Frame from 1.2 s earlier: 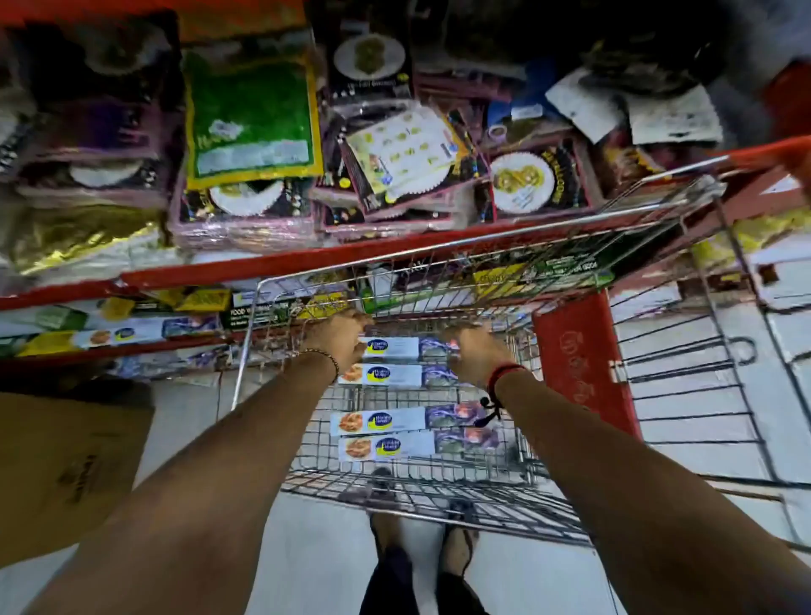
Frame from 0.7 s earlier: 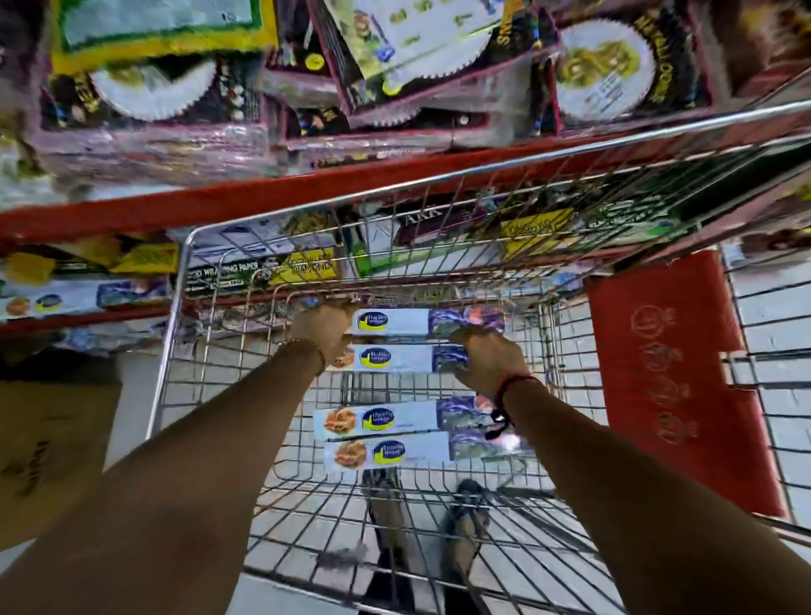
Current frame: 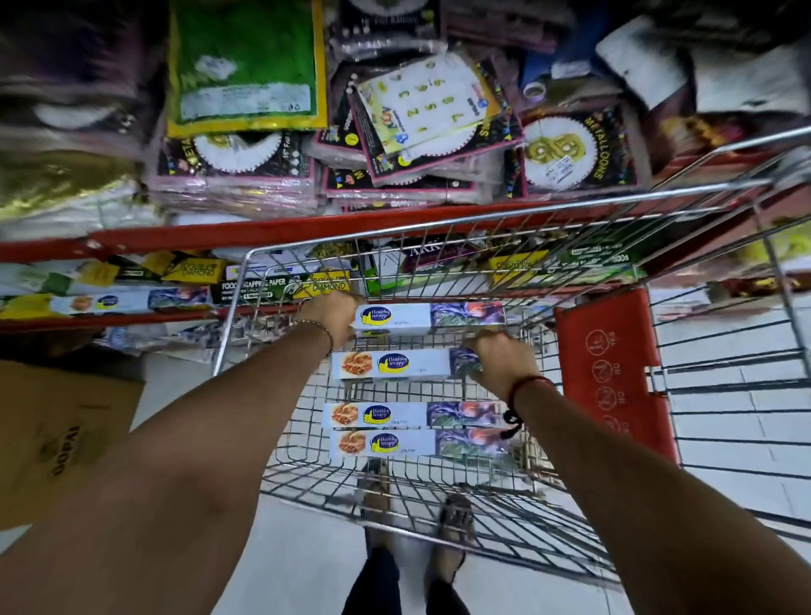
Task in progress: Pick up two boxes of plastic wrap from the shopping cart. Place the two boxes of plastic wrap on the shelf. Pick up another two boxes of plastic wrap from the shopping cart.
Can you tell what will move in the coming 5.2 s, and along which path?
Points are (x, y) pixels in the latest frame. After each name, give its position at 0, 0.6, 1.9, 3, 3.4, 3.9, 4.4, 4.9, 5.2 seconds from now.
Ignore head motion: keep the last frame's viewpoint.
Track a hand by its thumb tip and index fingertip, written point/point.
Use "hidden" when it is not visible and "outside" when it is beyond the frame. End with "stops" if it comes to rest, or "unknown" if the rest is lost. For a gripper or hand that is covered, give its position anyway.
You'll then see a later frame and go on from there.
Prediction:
light blue plastic wrap box: (412, 317) (401, 226) outside outside outside outside outside hidden hidden
light blue plastic wrap box: (418, 364) (429, 300) outside outside outside outside outside stops
left hand: (351, 328)/(357, 302) (289, 263)/(290, 215) outside outside outside outside (295, 13)/outside (361, 381)/(369, 333) (368, 417)/(376, 375)
right hand: (476, 367)/(471, 353) (557, 296)/(525, 252) outside outside outside outside (456, 18)/outside (450, 410)/(454, 374) (451, 441)/(445, 412)

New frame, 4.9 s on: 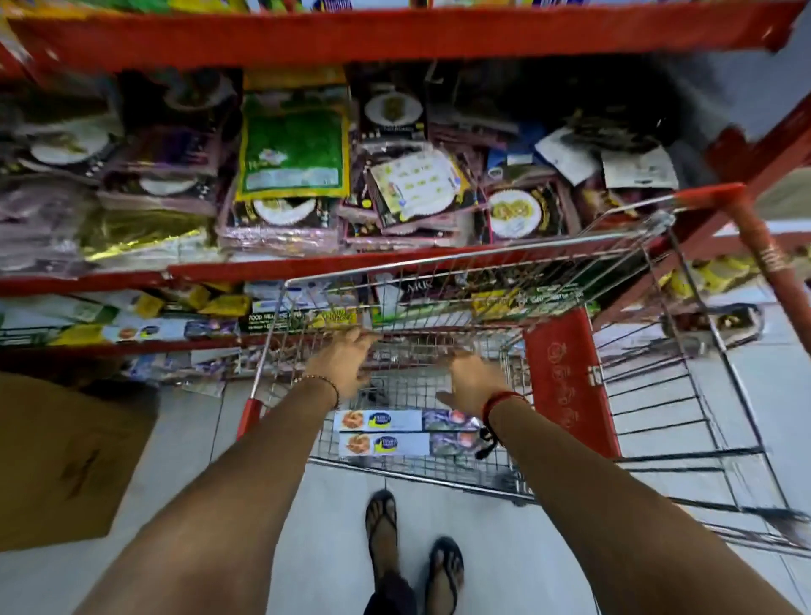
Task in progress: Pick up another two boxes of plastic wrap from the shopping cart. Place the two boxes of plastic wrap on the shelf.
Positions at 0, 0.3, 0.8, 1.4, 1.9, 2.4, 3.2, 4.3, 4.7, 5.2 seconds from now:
light blue plastic wrap box: (408, 420) (405, 416) (407, 418) (407, 409) (409, 384) (392, 306) outside outside stops
light blue plastic wrap box: (413, 444) (413, 444) (408, 442) (407, 443) (411, 424) (408, 352) (390, 106) outside outside outside
left hand: (371, 374)/(377, 338) (373, 415)/(379, 384) (372, 429)/(382, 406) (363, 419)/(371, 399) (359, 403)/(364, 385) (327, 329)/(332, 287) outside outside outside outside
right hand: (439, 396)/(442, 371) (442, 435)/(437, 413) (445, 440)/(435, 430) (454, 426)/(447, 426) (464, 412)/(456, 411) (469, 352)/(478, 328) (490, 124)/(520, 74) (478, 5)/outside outside outside

